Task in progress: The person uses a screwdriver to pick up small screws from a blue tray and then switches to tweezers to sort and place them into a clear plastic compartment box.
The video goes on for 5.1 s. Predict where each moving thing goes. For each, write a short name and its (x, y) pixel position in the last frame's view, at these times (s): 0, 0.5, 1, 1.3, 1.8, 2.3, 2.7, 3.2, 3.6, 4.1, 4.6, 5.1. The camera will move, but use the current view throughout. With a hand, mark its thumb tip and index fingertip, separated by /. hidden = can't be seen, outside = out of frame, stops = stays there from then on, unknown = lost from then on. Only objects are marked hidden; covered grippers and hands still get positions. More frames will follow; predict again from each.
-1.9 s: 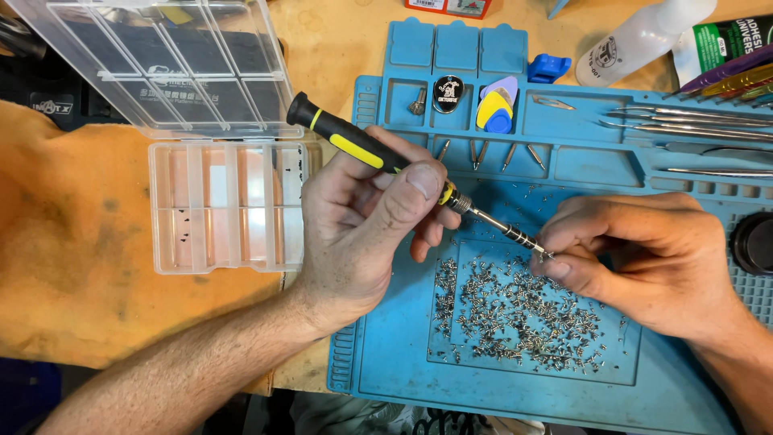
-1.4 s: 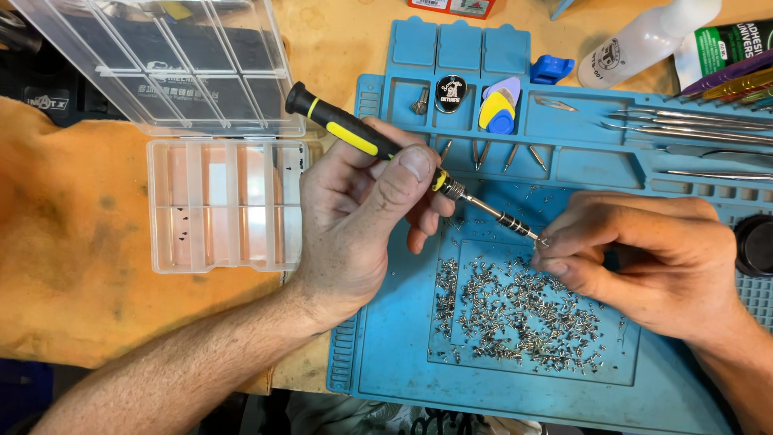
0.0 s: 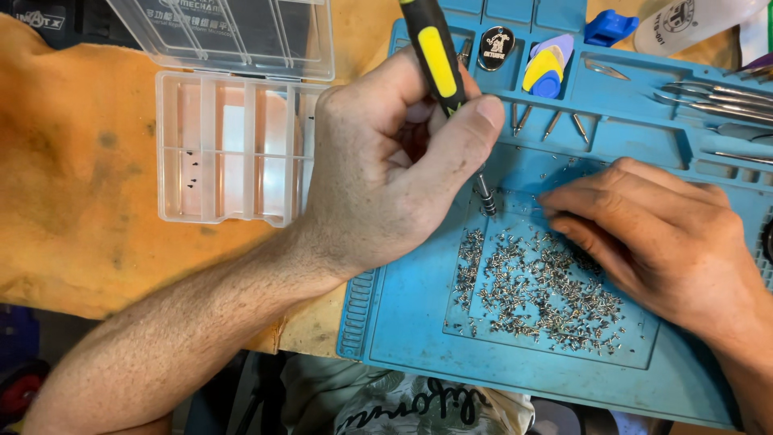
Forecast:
black and yellow precision screwdriver: (449, 97) (425, 70) (482, 162) (482, 172) (480, 144) (479, 151) (475, 153) (463, 137) (483, 182) (474, 161) (464, 140) (454, 119)
left hand: (489, 101)/(474, 117) (468, 77)/(463, 86) (533, 181)/(525, 185) (534, 191)/(525, 191) (525, 158)/(520, 154) (510, 173)/(518, 151) (506, 176)/(516, 153) (504, 150)/(508, 146) (531, 196)/(522, 195) (530, 376)/(521, 364) (524, 381)/(522, 376) (506, 147)/(502, 149)
right hand: (553, 224)/(550, 203) (644, 143)/(624, 146) (634, 149)/(613, 144) (633, 152)/(612, 147) (599, 246)/(588, 194) (593, 235)/(594, 222) (604, 234)/(594, 219) (595, 230)/(593, 211) (588, 214)/(591, 202) (377, 142)/(370, 125) (392, 76)/(391, 61) (685, 140)/(683, 146)

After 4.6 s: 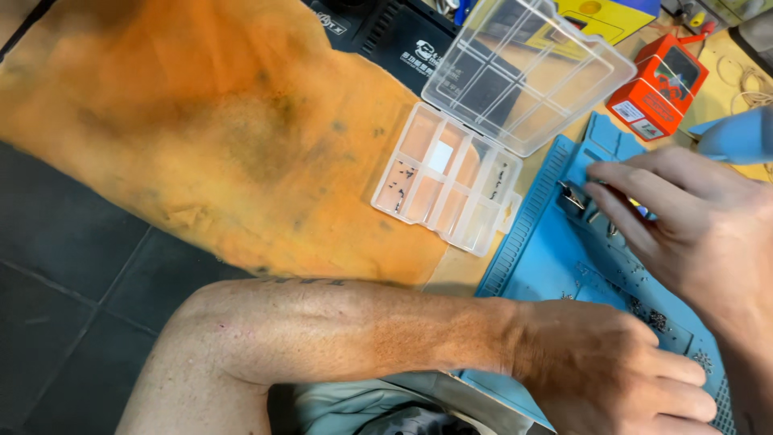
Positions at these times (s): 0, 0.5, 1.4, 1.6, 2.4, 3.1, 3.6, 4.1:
black and yellow precision screwdriver: (676, 246) (675, 231) (644, 268) (653, 273) (659, 236) (643, 232) stops
left hand: (682, 413)/(656, 415) (713, 260)/(679, 257) (662, 281)/(652, 270) (673, 283)/(653, 274) (684, 245)/(661, 241) (669, 243)/(647, 236) stops
right hand: (586, 180)/(591, 172) (720, 286)/(715, 290) (683, 330)/(680, 318) (655, 364)/(671, 303) (665, 316)/(664, 300) (674, 318)/(667, 298) (705, 310)/(704, 303) (689, 296)/(694, 313)

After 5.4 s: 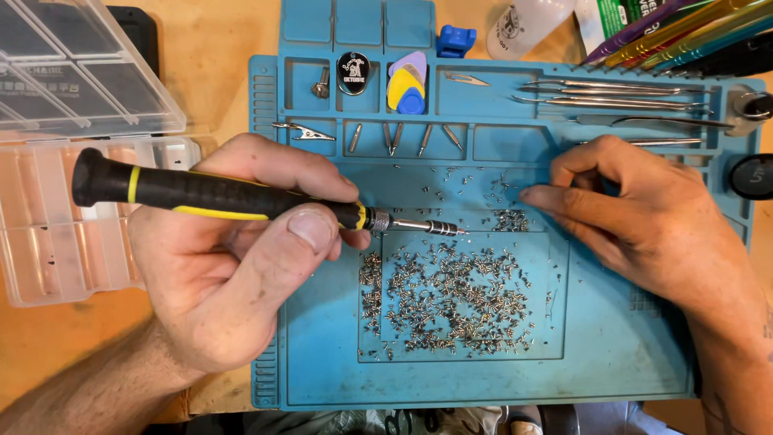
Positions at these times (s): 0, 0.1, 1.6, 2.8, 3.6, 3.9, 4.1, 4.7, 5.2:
black and yellow precision screwdriver: (272, 205) (272, 205) (280, 199) hidden (376, 411) (258, 308) (220, 242) (250, 245) (252, 234)
left hand: (317, 213)/(341, 188) (320, 215)/(341, 190) (325, 209)/(354, 190) (465, 395)/(495, 390) (394, 394)/(381, 372) (329, 314)/(336, 274) (298, 245)/(302, 200) (324, 252)/(333, 211) (319, 244)/(334, 207)
right hand: (555, 203)/(531, 194) (561, 195)/(547, 187) (588, 196)/(580, 203) (219, 147)/(259, 164) (597, 139)/(597, 136) (540, 168)/(528, 153) (545, 186)/(523, 176) (524, 199)/(524, 200) (589, 176)/(603, 180)

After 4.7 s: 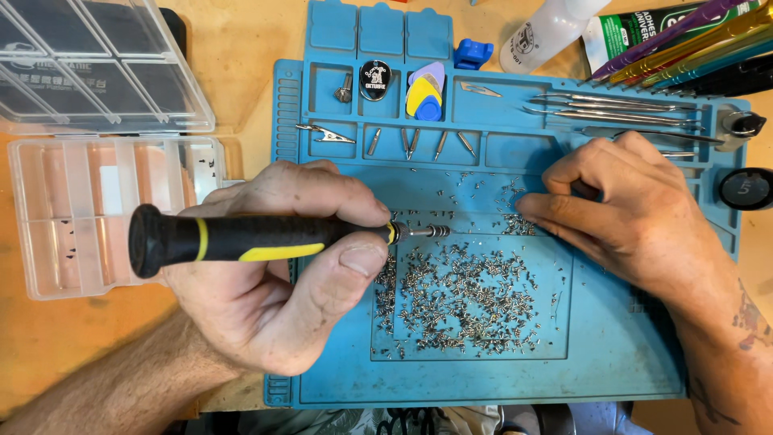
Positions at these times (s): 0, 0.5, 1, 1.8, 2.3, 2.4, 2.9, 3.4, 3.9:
black and yellow precision screwdriver: (296, 237) (297, 227) (284, 224) (311, 266) (318, 257) (321, 259) (316, 252) (301, 261) (293, 268)
left hand: (367, 244)/(370, 208) (363, 236)/(371, 204) (323, 230)/(324, 190) (380, 271)/(370, 235) (384, 271)/(385, 231) (386, 268)/(384, 234) (384, 258)/(388, 227) (381, 263)/(376, 232) (378, 261)/(373, 230)
right hand: (532, 204)/(533, 205) (594, 184)/(607, 187) (680, 167)/(702, 166) (537, 230)/(528, 213) (536, 207)/(527, 214) (531, 206)/(528, 215) (548, 222)/(540, 212) (553, 204)/(547, 198) (557, 216)/(543, 219)

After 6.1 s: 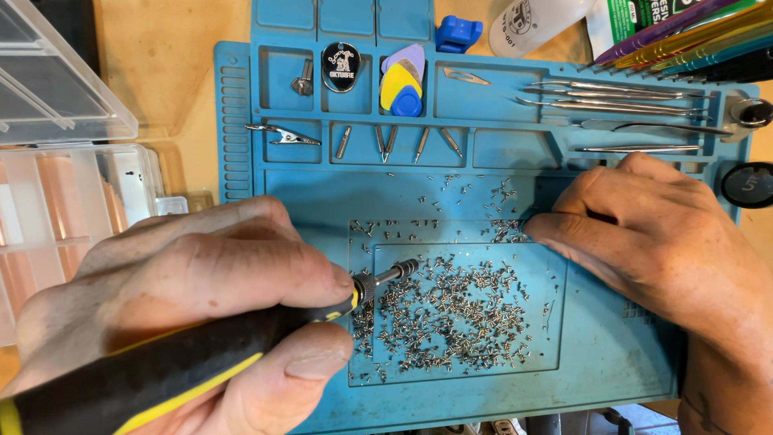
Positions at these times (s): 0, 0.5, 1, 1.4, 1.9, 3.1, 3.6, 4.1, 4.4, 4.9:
black and yellow precision screwdriver: hidden hidden (219, 261) (228, 268) (198, 279) (168, 312) (165, 327) (177, 353) (186, 352) (209, 351)
right hand: (548, 223)/(533, 221) (551, 216)/(536, 219) (681, 211)/(713, 206) (679, 208)/(674, 217) (594, 226)/(595, 227) (536, 244)/(506, 240) (548, 237)/(502, 219) (538, 238)/(506, 223) (541, 228)/(507, 224) (541, 265)/(509, 262)

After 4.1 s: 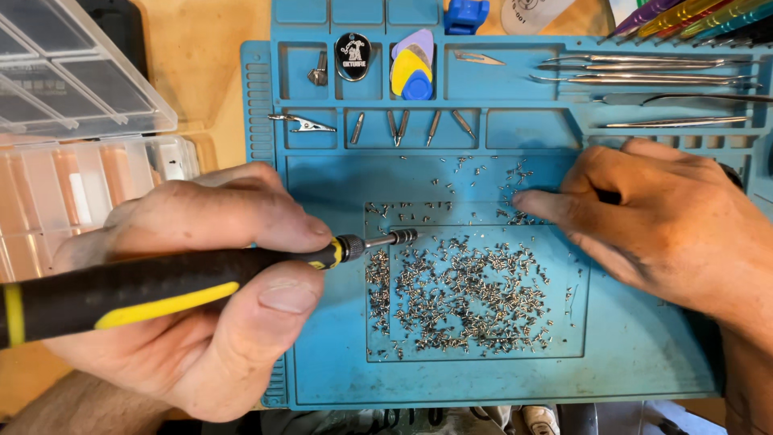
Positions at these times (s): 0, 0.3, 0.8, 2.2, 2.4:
black and yellow precision screwdriver: (199, 280) (207, 286) (257, 293) (157, 223) hidden
left hand: (295, 274)/(289, 224) (309, 268)/(306, 219) (300, 284)/(296, 231) (284, 234)/(308, 219) (99, 170)/(223, 198)
right hand: (560, 209)/(524, 193) (561, 197)/(524, 193) (562, 235)/(527, 233) (566, 204)/(543, 197) (582, 165)/(576, 170)

